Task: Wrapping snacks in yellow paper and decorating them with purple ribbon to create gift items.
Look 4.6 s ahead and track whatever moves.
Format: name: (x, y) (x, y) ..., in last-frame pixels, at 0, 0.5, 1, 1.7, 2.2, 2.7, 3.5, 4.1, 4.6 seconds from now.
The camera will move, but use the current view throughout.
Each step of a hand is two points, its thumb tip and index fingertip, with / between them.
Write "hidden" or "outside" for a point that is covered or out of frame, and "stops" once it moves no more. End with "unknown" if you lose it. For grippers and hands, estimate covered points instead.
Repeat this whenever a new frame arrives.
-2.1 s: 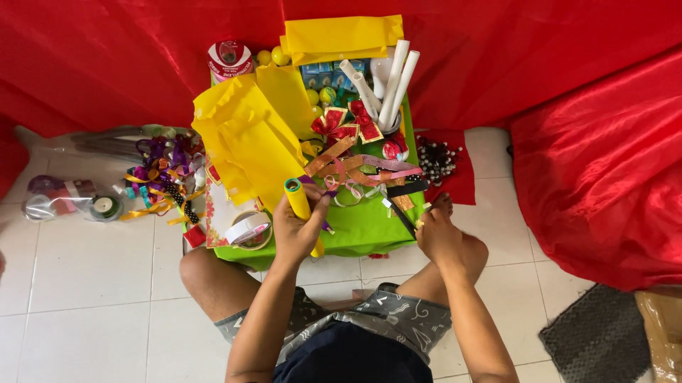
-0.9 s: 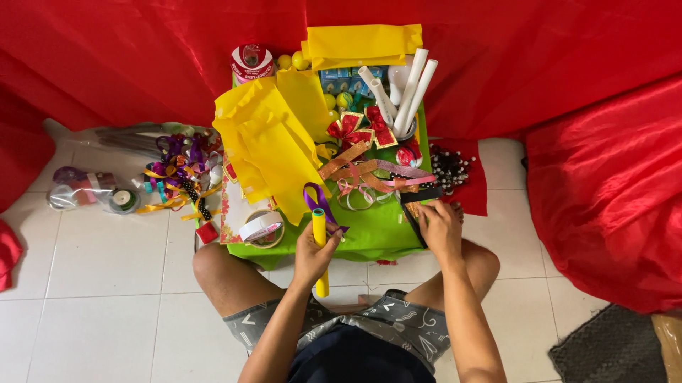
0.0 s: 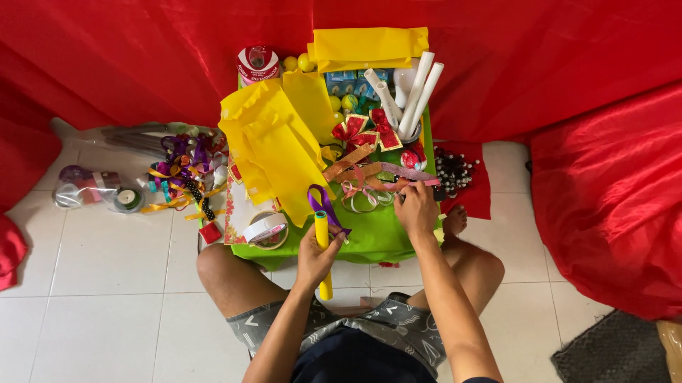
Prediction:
yellow paper-wrapped tube: (323, 253) (323, 254) (320, 254) (323, 265) (332, 261) (336, 224) (303, 207) (308, 211) (308, 211)
purple ribbon: (326, 206) (326, 207) (325, 210) (327, 217) (338, 218) stops
white tape roll: (265, 228) (265, 228) (265, 228) (265, 228) (265, 228) (265, 228) (269, 226) (374, 229) (385, 229)
left hand: (343, 236)/(337, 234) (343, 238)/(337, 236) (340, 237)/(334, 234) (346, 250)/(338, 247) (333, 238)/(331, 224) (269, 242)/(257, 229) (260, 243)/(253, 226) (376, 246)/(367, 228) (391, 245)/(381, 230)
right hand: (397, 198)/(403, 196) (399, 197)/(402, 195) (436, 216)/(439, 214) (350, 249)/(344, 243) (354, 257)/(350, 237) (337, 247)/(340, 237) (306, 233)/(317, 213) (411, 234)/(415, 223) (427, 237)/(430, 225)

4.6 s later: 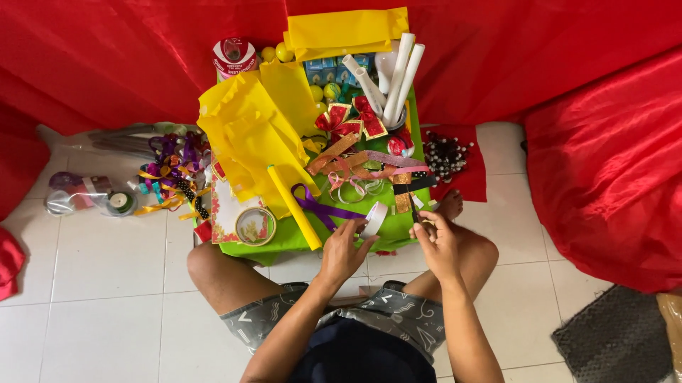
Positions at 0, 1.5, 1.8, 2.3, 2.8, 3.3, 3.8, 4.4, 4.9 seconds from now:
white tape roll: (373, 220) (363, 225) stops
black and yellow utility knife: (417, 216) (388, 219) (385, 221) (375, 230) (378, 230) (379, 232) (378, 233) (370, 237) (370, 238)
left hand: (378, 237)/(367, 222) (358, 242)/(358, 223) (358, 244)/(356, 228) (352, 230)/(344, 233) (350, 235)/(343, 229) (350, 234)/(346, 239) stops
right hand: (416, 227)/(418, 215) (374, 226)/(376, 219) (371, 228)/(373, 221) (363, 235)/(363, 229) (365, 234)/(366, 231) (367, 235)/(369, 232) (365, 234)/(368, 232) (350, 241)/(360, 233) (347, 241)/(360, 233)

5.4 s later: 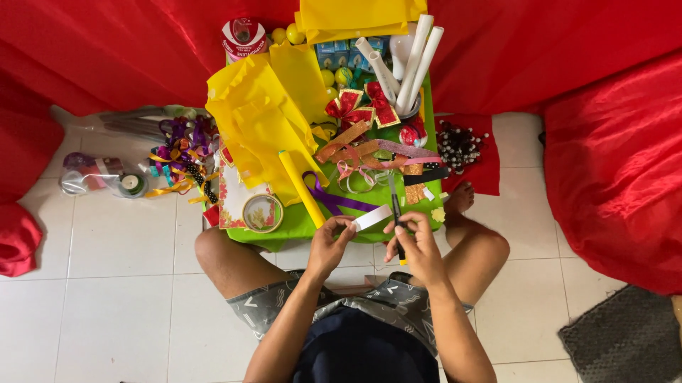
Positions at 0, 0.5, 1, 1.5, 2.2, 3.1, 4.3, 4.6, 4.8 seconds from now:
black and yellow utility knife: (397, 220) (389, 231) (387, 223) (392, 222) (389, 226) stops
right hand: (401, 230)/(401, 218) (377, 224)/(379, 204) (376, 216)/(374, 200) (375, 216)/(370, 214) stops

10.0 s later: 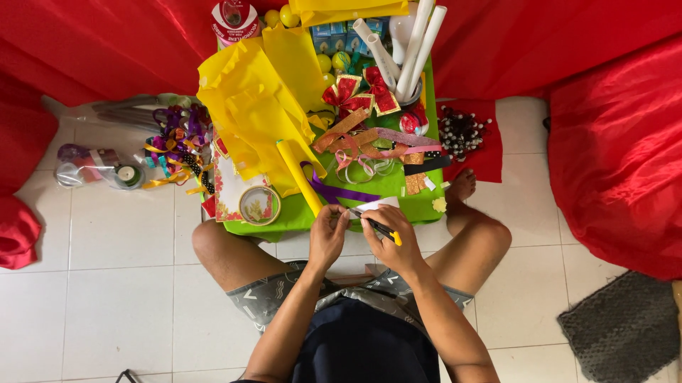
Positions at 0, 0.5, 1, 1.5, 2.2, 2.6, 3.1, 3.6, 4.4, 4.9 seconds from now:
black and yellow utility knife: (380, 227) (380, 228) (382, 230) (381, 230) (383, 231) (379, 232) (383, 232) (380, 233) (387, 230) (395, 218)
right hand: (361, 219)/(360, 216) (362, 220)/(361, 217) (364, 221)/(362, 219) (362, 223)/(361, 218) (363, 223)/(362, 220) (360, 224)/(358, 218) (362, 225)/(361, 219) (360, 224)/(359, 219) (364, 222)/(364, 217) (378, 211)/(386, 199)

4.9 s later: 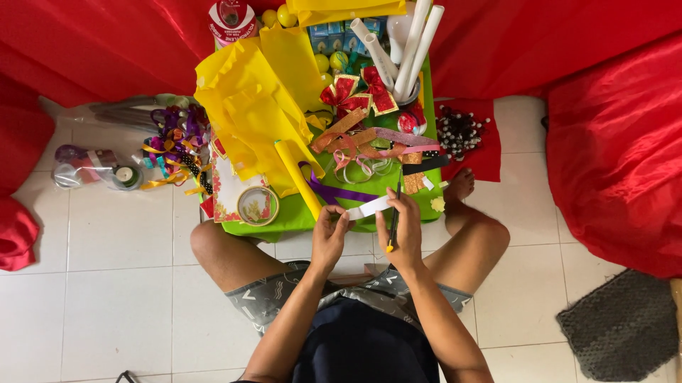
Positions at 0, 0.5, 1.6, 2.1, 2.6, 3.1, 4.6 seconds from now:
black and yellow utility knife: (394, 218) (391, 223) (437, 214) (426, 225) (422, 220) (390, 239) (387, 239)
left hand: (345, 214)/(345, 212) (360, 215)/(359, 213) (388, 220)/(380, 197) (374, 211)/(353, 194) (368, 219)/(359, 206) (344, 197)/(368, 208) (359, 216)/(366, 223)
right hand: (377, 212)/(385, 200) (378, 220)/(381, 209) (408, 214)/(432, 198) (419, 227)/(414, 202) (418, 230)/(416, 198) (388, 247)/(386, 230) (384, 246)/(384, 229)

